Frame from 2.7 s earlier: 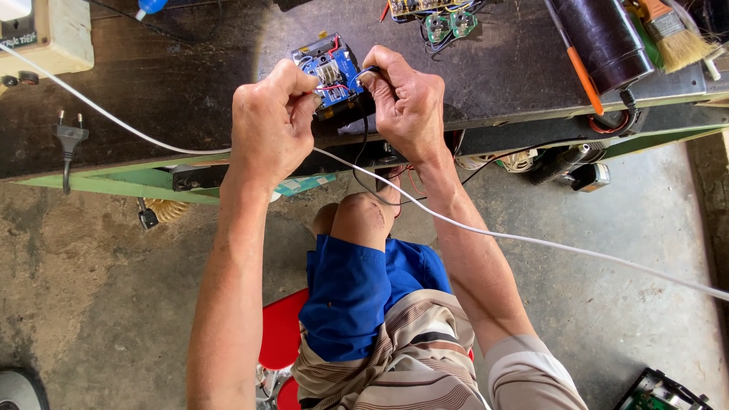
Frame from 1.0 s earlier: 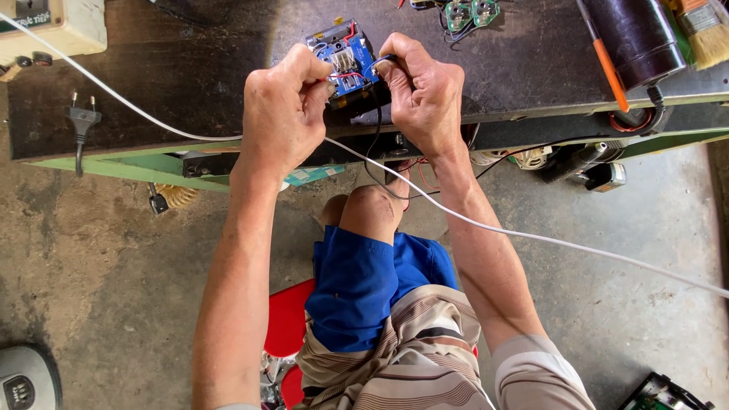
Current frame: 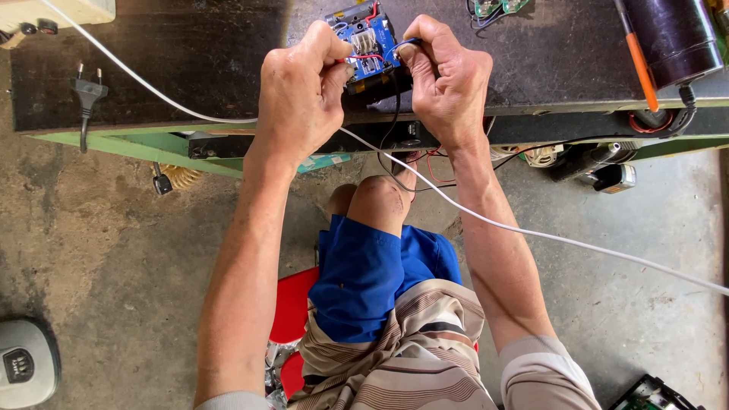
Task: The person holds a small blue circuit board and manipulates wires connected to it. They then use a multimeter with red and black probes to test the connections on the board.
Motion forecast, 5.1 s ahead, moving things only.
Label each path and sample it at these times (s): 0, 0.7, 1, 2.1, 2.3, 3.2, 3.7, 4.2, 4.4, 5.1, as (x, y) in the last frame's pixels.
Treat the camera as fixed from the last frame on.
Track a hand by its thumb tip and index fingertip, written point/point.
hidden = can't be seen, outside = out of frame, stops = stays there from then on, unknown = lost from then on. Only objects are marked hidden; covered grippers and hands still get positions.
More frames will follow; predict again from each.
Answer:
right hand: (405, 43)/(406, 42) (406, 42)/(406, 40) (406, 43)/(405, 45) (406, 43)/(405, 42) (406, 43)/(405, 46) (407, 47)/(407, 61) stops

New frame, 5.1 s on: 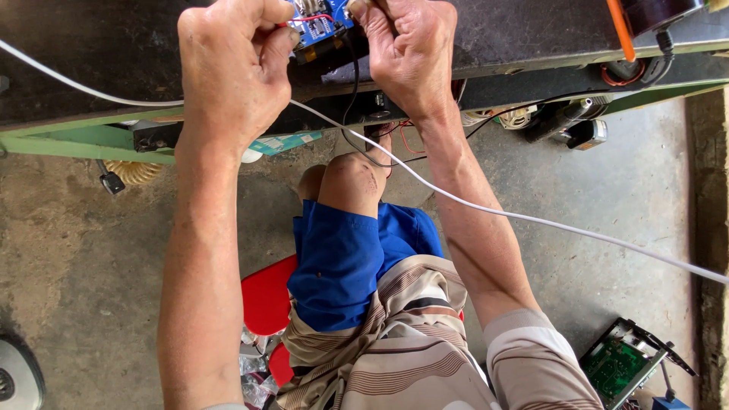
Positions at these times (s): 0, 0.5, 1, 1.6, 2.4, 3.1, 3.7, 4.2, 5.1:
black cable with red and blue leads: (357, 75) (356, 73) (356, 73) (355, 73) (356, 70) (356, 72) (357, 70) (363, 72) (376, 75)
left hand: (285, 29)/(287, 34) (285, 29)/(289, 35) (285, 28)/(289, 33) (279, 30)/(273, 50) (287, 25)/(286, 38) (288, 27)/(284, 42) (282, 26)/(279, 36) unknown
right hand: outside/(362, 23) outside/(367, 31) outside/(361, 21) outside/(359, 23) outside/(397, 41) outside/(395, 39) outside/(417, 42) unknown

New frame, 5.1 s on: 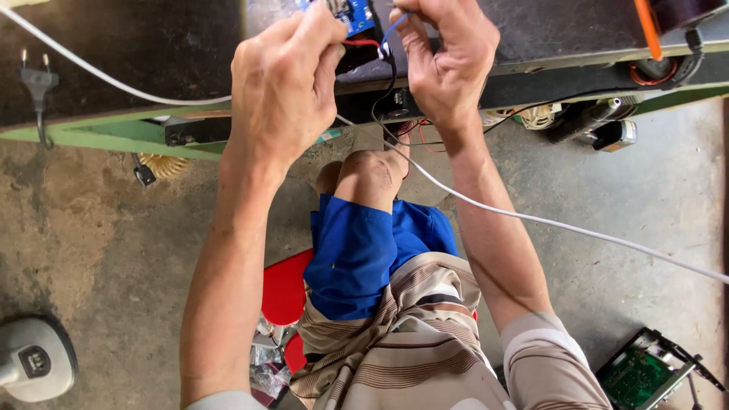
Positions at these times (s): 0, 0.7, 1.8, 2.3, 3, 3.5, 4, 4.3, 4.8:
black cable with red and blue leads: (393, 75) (501, 97) hidden hidden hidden hidden hidden hidden hidden
red multimeter: hidden hidden hidden (469, 109) (459, 28) (430, 16) (461, 35) (481, 39) outside
red and black test probes: hidden hidden hidden hidden (520, 78) (513, 110) (540, 136) (573, 116) (568, 69)
left hand: (332, 44)/(335, 47) (426, 35)/(434, 35) (298, 153)/(299, 144) (323, 113)/(329, 101) (492, 70)/outside (459, 24)/outside (497, 48)/outside (518, 57)/outside outside
right hand: (400, 11)/(402, 8) outside/(608, 22) (429, 71)/(460, 51) (436, 132)/(471, 111) (445, 105)/(542, 31) (440, 140)/(494, 47) (453, 120)/(537, 62) (522, 79)/(562, 82) (537, 43)/(546, 15)

